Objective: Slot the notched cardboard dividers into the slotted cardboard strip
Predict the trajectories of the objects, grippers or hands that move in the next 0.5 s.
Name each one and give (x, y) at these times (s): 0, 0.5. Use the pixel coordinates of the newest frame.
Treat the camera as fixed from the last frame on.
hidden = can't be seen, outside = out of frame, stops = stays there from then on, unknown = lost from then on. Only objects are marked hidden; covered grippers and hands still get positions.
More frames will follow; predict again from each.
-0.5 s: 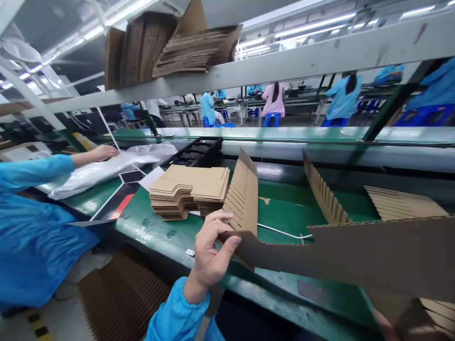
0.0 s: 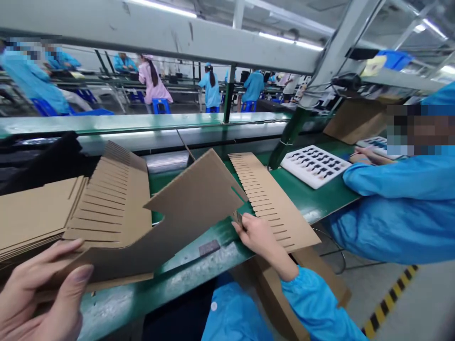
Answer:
notched cardboard divider: (190, 226) (194, 235)
slotted cardboard strip: (91, 208) (116, 207)
slotted cardboard strip: (191, 156) (211, 179)

